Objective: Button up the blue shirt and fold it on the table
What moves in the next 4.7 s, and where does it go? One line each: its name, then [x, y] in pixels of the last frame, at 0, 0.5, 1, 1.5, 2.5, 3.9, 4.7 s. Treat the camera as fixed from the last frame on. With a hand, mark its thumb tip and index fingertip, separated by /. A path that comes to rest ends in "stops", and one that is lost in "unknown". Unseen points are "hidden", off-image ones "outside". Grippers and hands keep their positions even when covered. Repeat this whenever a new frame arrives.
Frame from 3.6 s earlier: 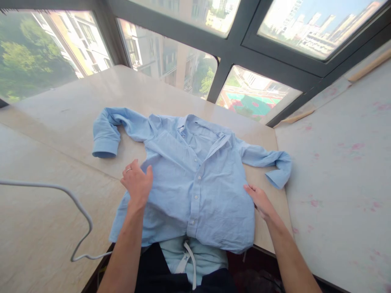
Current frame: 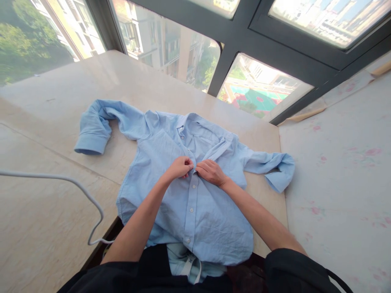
right hand: [197, 170]/[196, 171] [199, 171]/[196, 171] [198, 170]/[195, 170] [199, 169]/[195, 168] [195, 169]/[194, 169] [197, 167]/[195, 168] [208, 164]/[207, 164]

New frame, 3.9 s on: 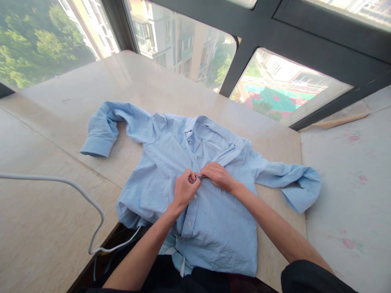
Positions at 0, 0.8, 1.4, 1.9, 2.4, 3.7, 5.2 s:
left hand: [198, 180]/[192, 182] [198, 180]/[195, 182] [198, 178]/[196, 178] [198, 176]/[199, 178] [195, 174]/[197, 179] [196, 170]/[195, 172] [196, 135]/[185, 128]
right hand: [203, 175]/[201, 176] [216, 174]/[215, 174] [200, 177]/[200, 180] [201, 177]/[201, 180] [204, 177]/[202, 178] [222, 172]/[222, 162] [236, 146]/[231, 144]

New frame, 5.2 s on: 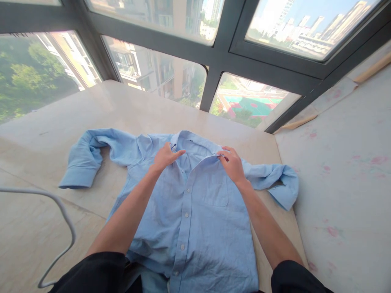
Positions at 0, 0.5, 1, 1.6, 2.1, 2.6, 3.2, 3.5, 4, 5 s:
left hand: [182, 151]/[171, 145] [191, 148]/[187, 144] [188, 169]/[192, 167] [186, 174]/[186, 176] [185, 175]/[188, 175] [185, 174]/[188, 174] [186, 174]/[188, 175] [187, 174]/[188, 174] [186, 176]/[188, 178] [188, 175]/[192, 176]
right hand: [220, 156]/[216, 155] [203, 157]/[199, 151] [197, 174]/[191, 173] [197, 173]/[198, 176] [192, 175]/[193, 177] [189, 177]/[189, 177] [192, 178]/[189, 178] stops

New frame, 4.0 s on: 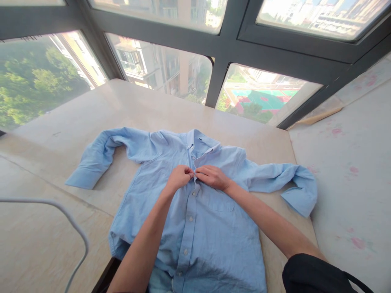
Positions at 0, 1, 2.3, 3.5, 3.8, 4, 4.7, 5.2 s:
left hand: [192, 175]/[194, 177] [193, 175]/[197, 175] [196, 175]/[194, 172] [197, 175]/[196, 175] [197, 175]/[199, 175] [198, 178]/[200, 175] [200, 179]/[200, 171] [197, 179]/[200, 172]

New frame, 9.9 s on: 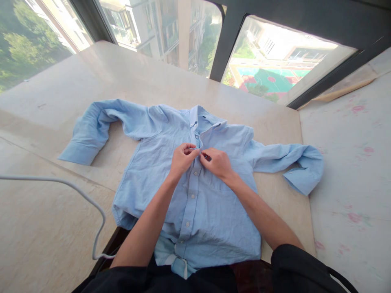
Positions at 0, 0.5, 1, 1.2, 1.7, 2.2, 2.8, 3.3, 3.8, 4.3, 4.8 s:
left hand: [200, 151]/[196, 149] [195, 156]/[195, 149] [186, 152]/[183, 147] [172, 152]/[163, 144] [141, 147]/[133, 141] [130, 143]/[122, 138] [193, 139]/[204, 133] [193, 137]/[196, 139] [189, 138]/[195, 141] [198, 137]/[196, 141] [198, 141]/[196, 143]
right hand: [201, 155]/[201, 158] [200, 155]/[200, 159] [208, 159]/[204, 156] [230, 156]/[229, 148] [251, 169]/[255, 170] [257, 176]/[260, 177] [222, 139]/[216, 125] [208, 141]/[204, 140] [205, 140]/[201, 140] [204, 140]/[204, 144] [204, 142]/[201, 142]

